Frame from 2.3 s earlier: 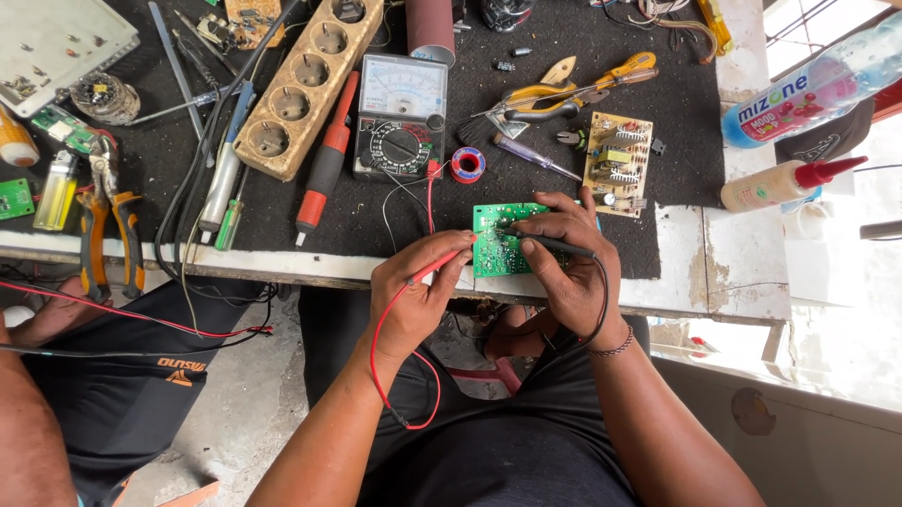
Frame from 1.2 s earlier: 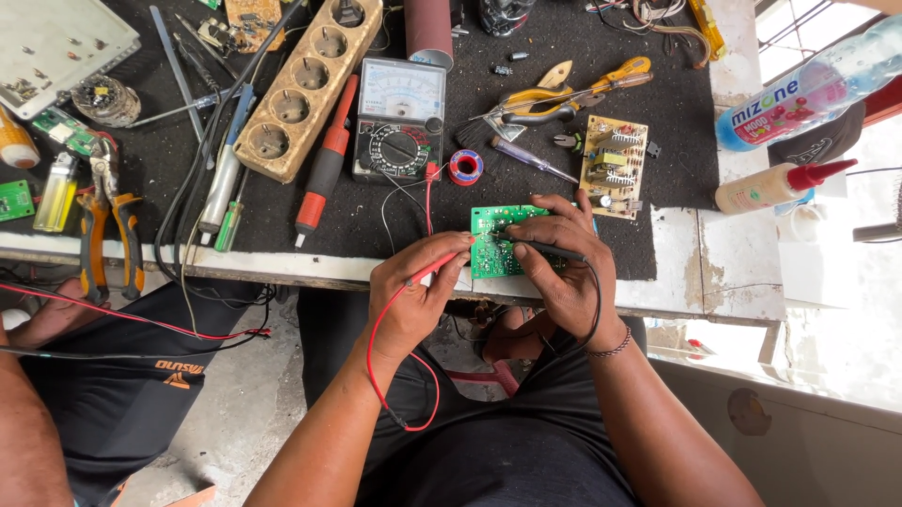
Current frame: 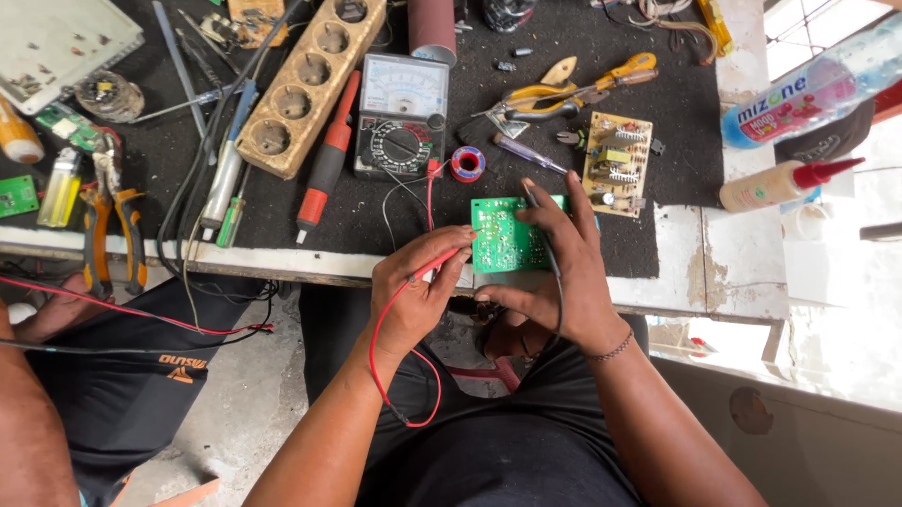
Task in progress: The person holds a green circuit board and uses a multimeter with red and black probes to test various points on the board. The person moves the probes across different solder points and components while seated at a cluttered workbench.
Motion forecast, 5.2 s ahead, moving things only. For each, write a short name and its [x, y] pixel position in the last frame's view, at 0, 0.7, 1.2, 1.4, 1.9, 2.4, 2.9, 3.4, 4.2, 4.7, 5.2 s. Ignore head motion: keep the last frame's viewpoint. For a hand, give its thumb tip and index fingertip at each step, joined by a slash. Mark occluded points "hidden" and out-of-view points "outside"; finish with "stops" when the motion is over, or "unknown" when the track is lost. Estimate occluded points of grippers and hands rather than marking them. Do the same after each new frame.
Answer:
green circuit board: [519, 234] [532, 235] [534, 238] [533, 239] [531, 239] [527, 245] [519, 245] [520, 246] [520, 246] [608, 196] [553, 188]
red multimeter probe: [437, 262] [459, 254] [464, 265] [466, 269] [470, 269] [455, 265] [444, 268] [445, 270] [449, 270] [449, 262] [451, 261]
black multimeter probe: [543, 230] [562, 233] [566, 235] [568, 236] [566, 243] [563, 247] [556, 249] [557, 251] [558, 252] [646, 205] [570, 185]
left hand: [468, 250]/[473, 241] [480, 236]/[492, 215] [483, 236]/[492, 223] [483, 238]/[492, 225] [484, 245]/[490, 225] [476, 239]/[487, 231] [470, 232]/[484, 235] [473, 236]/[489, 237] [473, 237]/[491, 230] [491, 236]/[490, 222] [492, 234]/[494, 215]
right hand: [474, 295]/[518, 216] [491, 281]/[540, 221] [497, 281]/[544, 223] [499, 283]/[545, 226] [496, 285]/[545, 231] [493, 297]/[539, 233] [479, 288]/[531, 235] [481, 290]/[537, 236] [484, 289]/[542, 239] [560, 237]/[624, 185] [507, 232]/[548, 177]

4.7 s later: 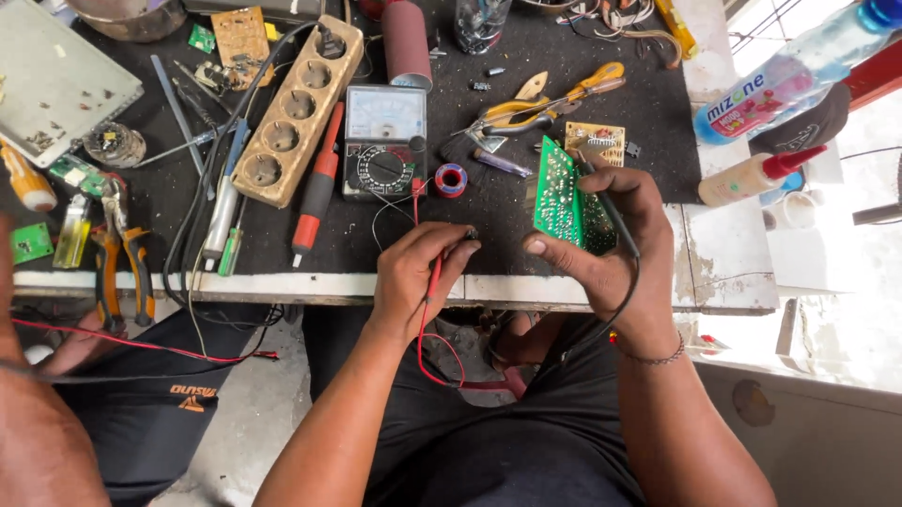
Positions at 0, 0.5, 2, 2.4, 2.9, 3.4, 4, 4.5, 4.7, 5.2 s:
green circuit board: [572, 201] [528, 199] stops
red multimeter probe: [435, 275] [437, 273] [443, 267] [443, 273] [459, 286] [458, 285] [436, 261] [463, 263] [467, 268] [471, 265]
black multimeter probe: [609, 207] [546, 193] [536, 264] [544, 269] [535, 268] stops
small black capacitor: [472, 232] [474, 237] [496, 247] [505, 250] [493, 253] stops
left hand: [474, 246]/[471, 233] [475, 244]/[474, 227] [457, 236]/[467, 226] [465, 269]/[460, 206] [489, 270]/[489, 248] [489, 276]/[489, 251] [439, 265]/[459, 243] [463, 253]/[483, 238] [474, 262]/[486, 239] [476, 264]/[483, 239]
right hand: [532, 243]/[587, 190] [490, 242]/[524, 187] [503, 251]/[495, 235] [504, 257]/[499, 240] [500, 260]/[499, 246] [496, 263]/[502, 241] [507, 255]/[500, 241] [505, 254]/[496, 238] stops

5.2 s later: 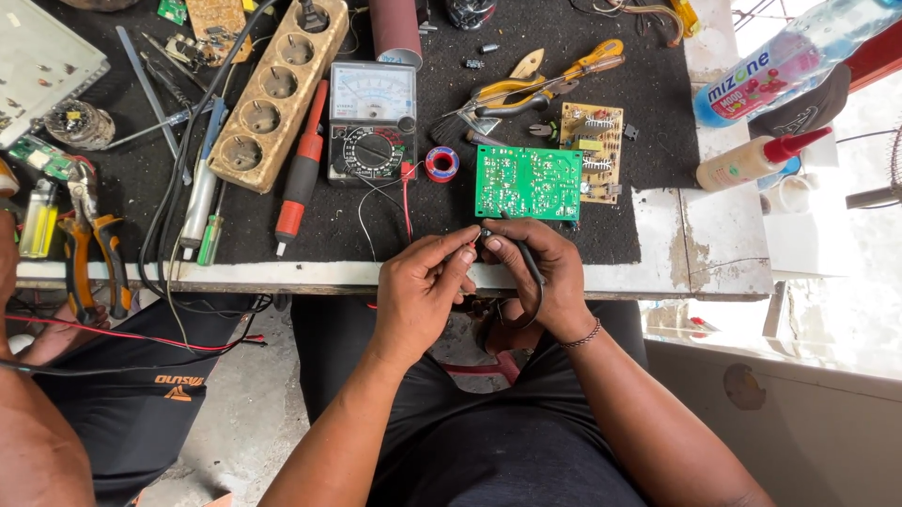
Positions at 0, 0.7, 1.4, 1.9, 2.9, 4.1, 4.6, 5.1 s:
left hand: [467, 252]/[474, 226] [477, 251]/[473, 228] [474, 246]/[473, 229] [466, 246]/[470, 234] [460, 249]/[466, 236] [471, 246]/[464, 249] stops
right hand: [492, 241]/[488, 224] [491, 237]/[483, 227] [485, 237]/[477, 228] [483, 242]/[478, 228] [483, 238]/[482, 229] [488, 238]/[482, 227] [506, 245]/[507, 230] [496, 245]/[495, 230]

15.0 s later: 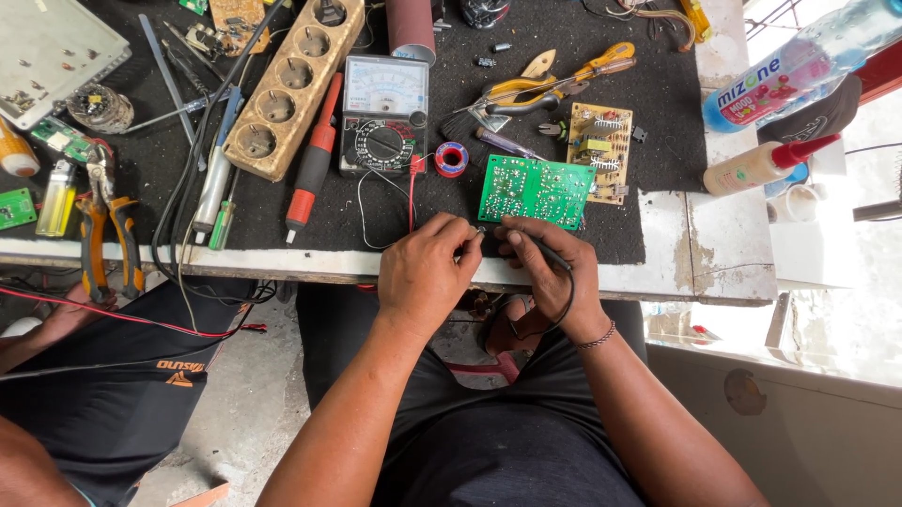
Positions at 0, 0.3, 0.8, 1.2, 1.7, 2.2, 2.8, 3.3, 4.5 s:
black multimeter probe: [540, 246] [521, 250] [523, 247] [524, 249] [530, 255] [530, 251] [530, 255] stops
left hand: [476, 242]/[469, 248] [476, 242]/[469, 245] [480, 244]/[478, 228] [484, 246]/[477, 225] [462, 235]/[468, 204] [468, 246]/[479, 219] [467, 244]/[477, 224] [469, 245]/[476, 228] [475, 243]/[477, 239]

